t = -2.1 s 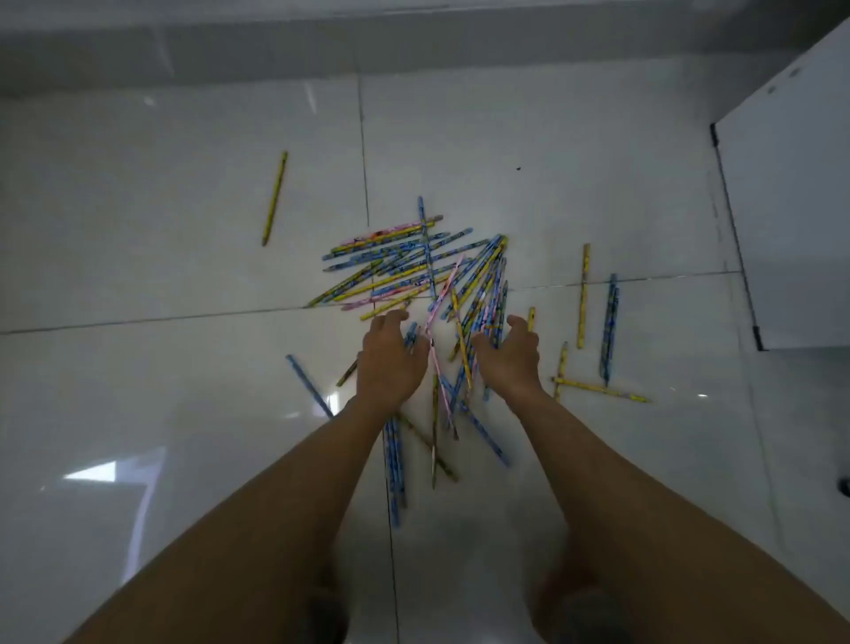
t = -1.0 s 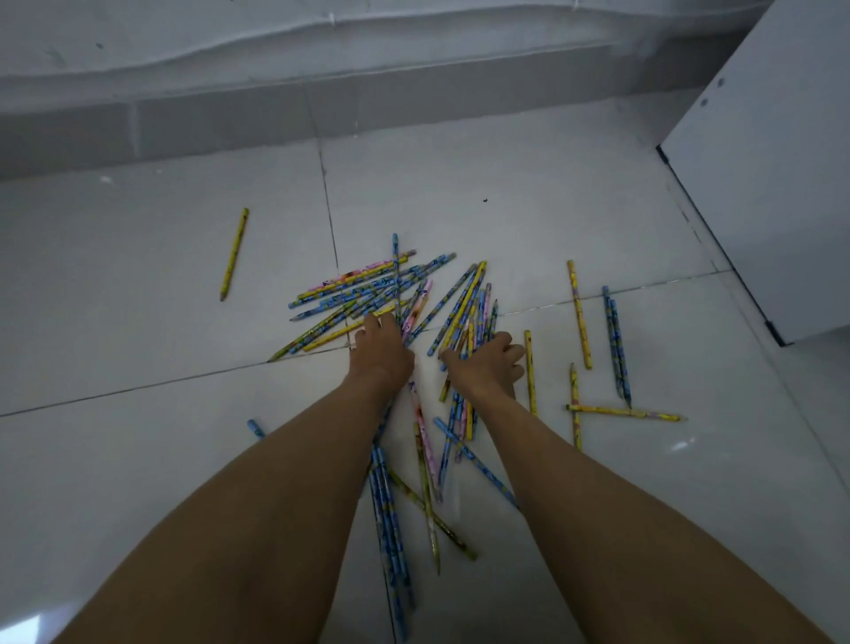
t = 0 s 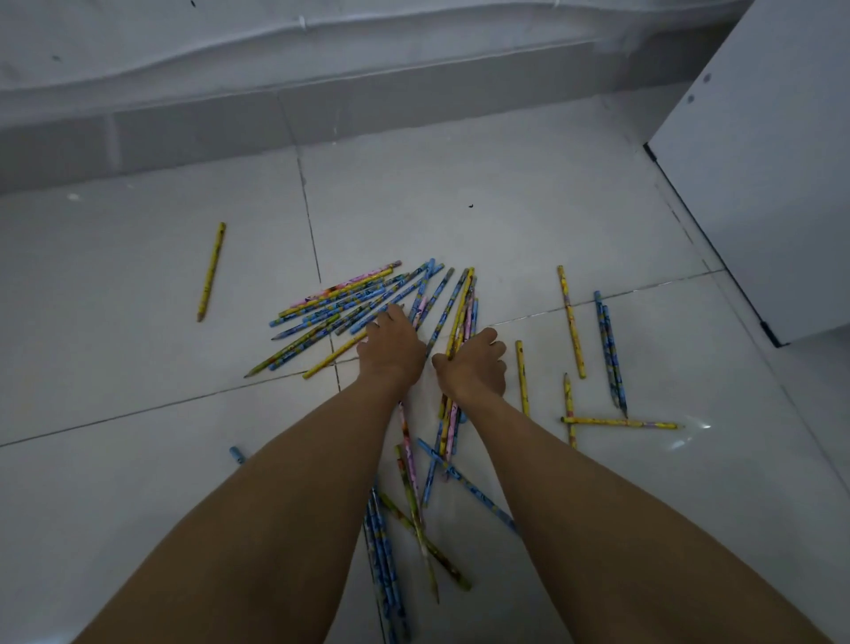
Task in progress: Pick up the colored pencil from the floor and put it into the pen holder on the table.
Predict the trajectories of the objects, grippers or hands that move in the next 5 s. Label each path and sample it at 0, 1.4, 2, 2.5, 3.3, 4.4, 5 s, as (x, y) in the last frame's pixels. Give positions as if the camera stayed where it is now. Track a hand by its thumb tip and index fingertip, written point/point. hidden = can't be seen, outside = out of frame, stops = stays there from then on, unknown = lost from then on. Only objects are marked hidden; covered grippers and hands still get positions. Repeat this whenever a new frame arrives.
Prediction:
bunch of colored pencils: (408, 323) (411, 321) (407, 313) (396, 308) (393, 181) hidden hidden
bunch of colored pencils: (461, 352) (457, 356) (459, 364) (461, 354) (509, 200) hidden hidden
left hand: (423, 343)/(391, 314) (408, 339)/(399, 324) (398, 336)/(399, 320) (412, 304)/(394, 319) (422, 124)/(419, 183) unknown
right hand: (437, 352)/(483, 338) (434, 355)/(474, 339) (453, 350)/(476, 338) (458, 341)/(466, 334) (481, 139)/(479, 180) unknown

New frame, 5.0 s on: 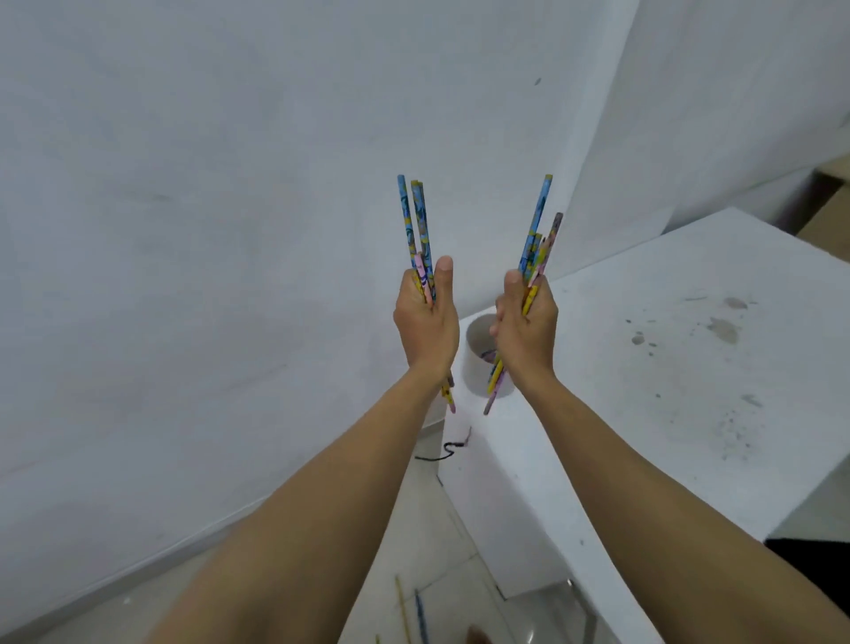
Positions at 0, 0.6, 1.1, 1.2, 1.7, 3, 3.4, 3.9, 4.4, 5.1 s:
bunch of colored pencils: (426, 289) (497, 273) (500, 312) (503, 325) (492, 335) (492, 335) hidden hidden hidden hidden
bunch of colored pencils: (525, 295) (551, 272) (530, 302) (528, 304) (511, 339) (511, 339) hidden hidden hidden hidden
left hand: (443, 259)/(436, 298) (510, 258)/(510, 278) (496, 288)/(503, 299) (496, 296)/(501, 300) (489, 285)/(495, 287) (269, 615)/(276, 608) outside outside outside outside
right hand: (513, 268)/(506, 292) (540, 264)/(536, 266) (518, 291)/(520, 296) (515, 291)/(516, 295) (517, 272)/(509, 284) (319, 600)/(323, 581) outside outside outside outside

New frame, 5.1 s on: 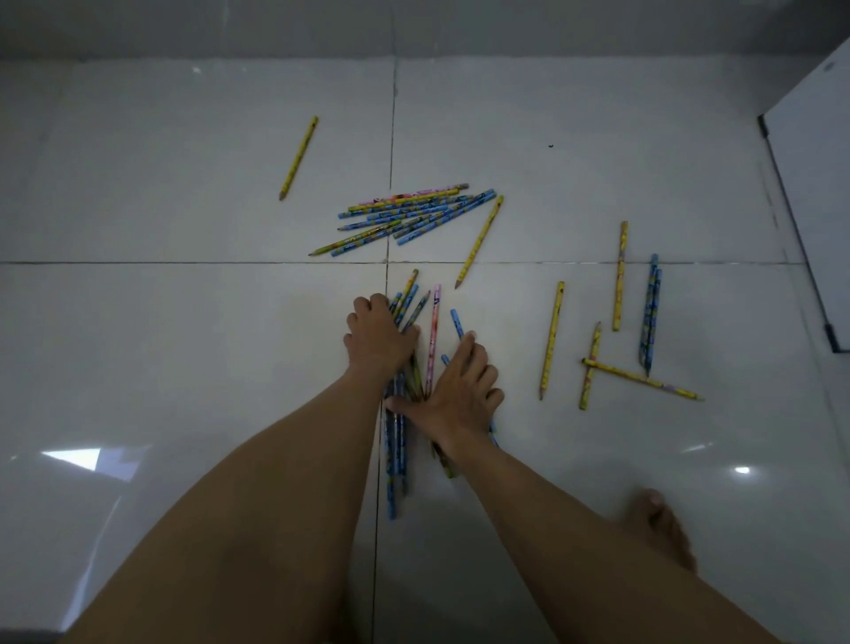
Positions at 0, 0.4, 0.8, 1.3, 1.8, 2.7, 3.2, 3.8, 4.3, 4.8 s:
bunch of colored pencils: (398, 332) (403, 335) (359, 333) (366, 339) (378, 345) (423, 296) (470, 254) (437, 270) (375, 175) outside
bunch of colored pencils: (436, 405) (440, 408) (449, 377) (436, 392) (438, 375) (485, 330) (549, 331) (508, 289) (465, 149) outside
left hand: (420, 322)/(384, 305) (425, 328)/(388, 304) (371, 320)/(342, 310) (374, 349)/(356, 332) (379, 346)/(372, 339) (434, 301)/(419, 300) (468, 271)/(456, 259) (452, 245)/(439, 274) (392, 126)/(394, 169) outside
right hand: (385, 398)/(475, 332) (409, 396)/(473, 332) (438, 382)/(453, 348) (414, 406)/(445, 358) (433, 384)/(449, 364) (476, 329)/(490, 324) (545, 328)/(561, 325) (502, 258)/(505, 270) (441, 94)/(440, 121) outside

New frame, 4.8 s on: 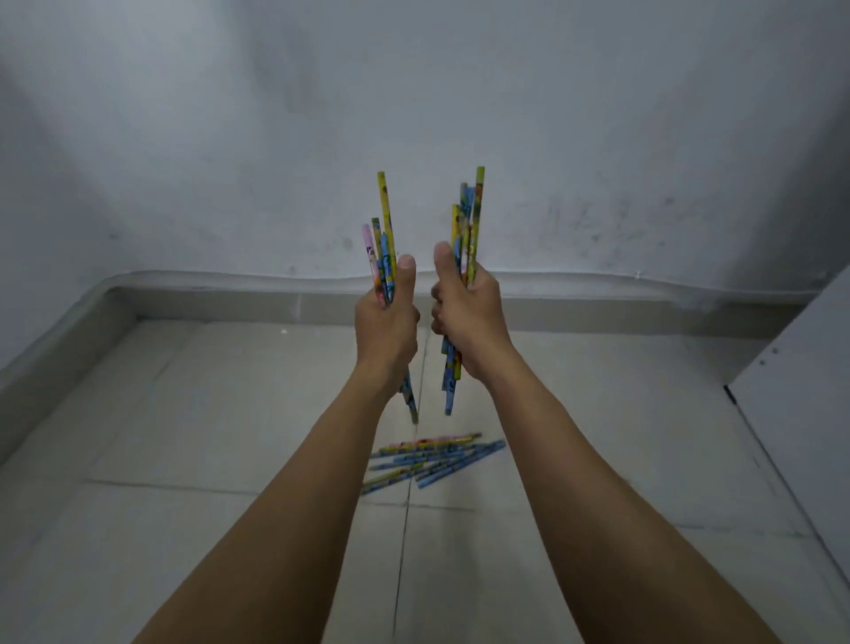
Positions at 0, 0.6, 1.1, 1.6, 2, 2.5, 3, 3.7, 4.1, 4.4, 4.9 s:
bunch of colored pencils: (392, 299) outside hidden hidden hidden hidden hidden hidden hidden hidden hidden
bunch of colored pencils: (462, 289) outside hidden hidden hidden hidden hidden hidden hidden hidden hidden
left hand: (410, 256)/(408, 307) outside unknown
right hand: (440, 246)/(447, 284) outside unknown

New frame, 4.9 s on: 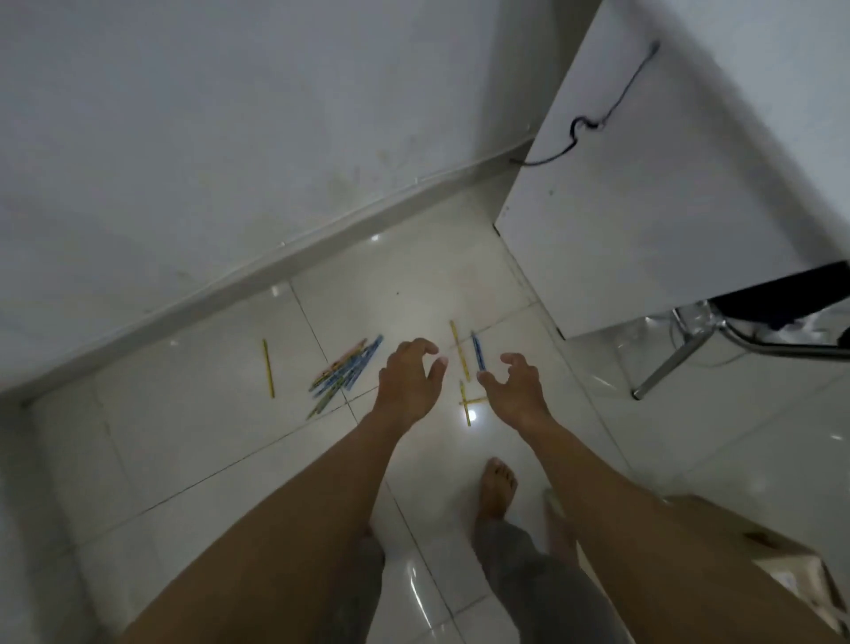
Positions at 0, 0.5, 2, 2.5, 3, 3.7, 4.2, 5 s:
bunch of yellow and blue pencils: (473, 355) (473, 355) (470, 353) (443, 340) (429, 350) (421, 354) (417, 357) (414, 357)
yellow pencil: (268, 368) (268, 368) (268, 368) (268, 368) (268, 368) (271, 367) (289, 366) (348, 357)
left hand: (442, 358)/(437, 356) (453, 387)/(451, 386) (410, 370)/(415, 360) (386, 367)/(363, 349) (369, 366)/(354, 352) (308, 374)/(290, 371) (292, 389)/(288, 382) (367, 389)/(347, 366)
right hand: (481, 370)/(502, 358) (479, 387)/(493, 387) (452, 360)/(477, 358) (409, 345)/(445, 335) (389, 330)/(426, 316) (403, 348)/(412, 335) (403, 359)/(416, 341) (399, 357)/(416, 351)

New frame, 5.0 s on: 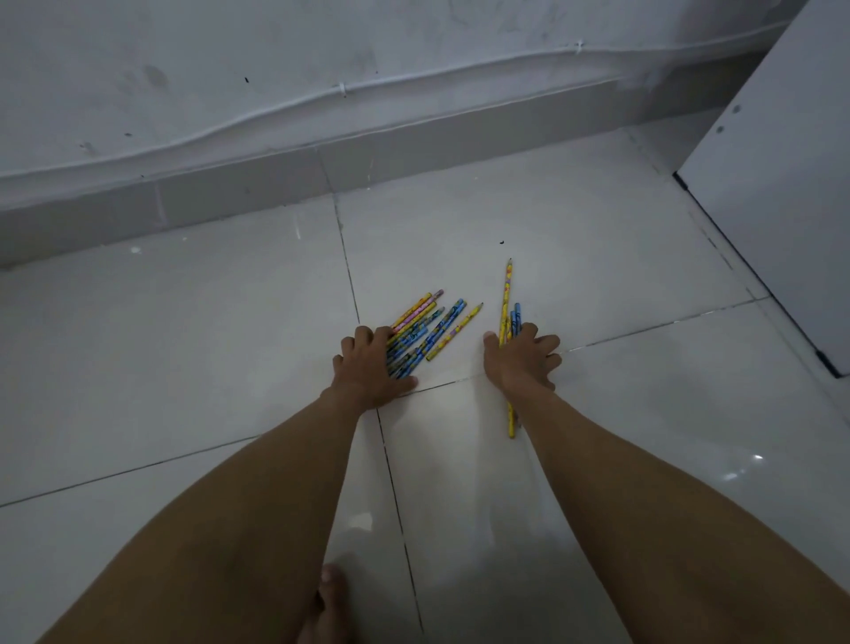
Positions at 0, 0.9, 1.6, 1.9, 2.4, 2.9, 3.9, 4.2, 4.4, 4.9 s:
bunch of colored pencils: (398, 345) (385, 345) (401, 334) (400, 333) (400, 342) (398, 341) (435, 304) (474, 302) (488, 307) (476, 298)
bunch of yellow and blue pencils: (511, 352) (487, 340) (484, 346) (483, 358) (490, 360) (490, 355) (501, 357) (535, 348) (542, 346) (525, 321)
left hand: (418, 380)/(391, 331) (390, 379)/(380, 337) (407, 354)/(387, 339) (399, 362)/(383, 344) (388, 362)/(382, 350) (385, 359)/(380, 350) (449, 315)/(428, 322) (499, 311)/(468, 315) (494, 319)/(476, 313) (488, 297)/(484, 296)
right hand: (493, 333)/(523, 334) (432, 327)/(507, 312) (442, 345)/(519, 318) (464, 354)/(504, 333) (472, 346)/(504, 336) (480, 342)/(503, 332) (492, 348)/(499, 357) (527, 320)/(532, 326) (529, 318)/(535, 330) (511, 278)/(513, 295)

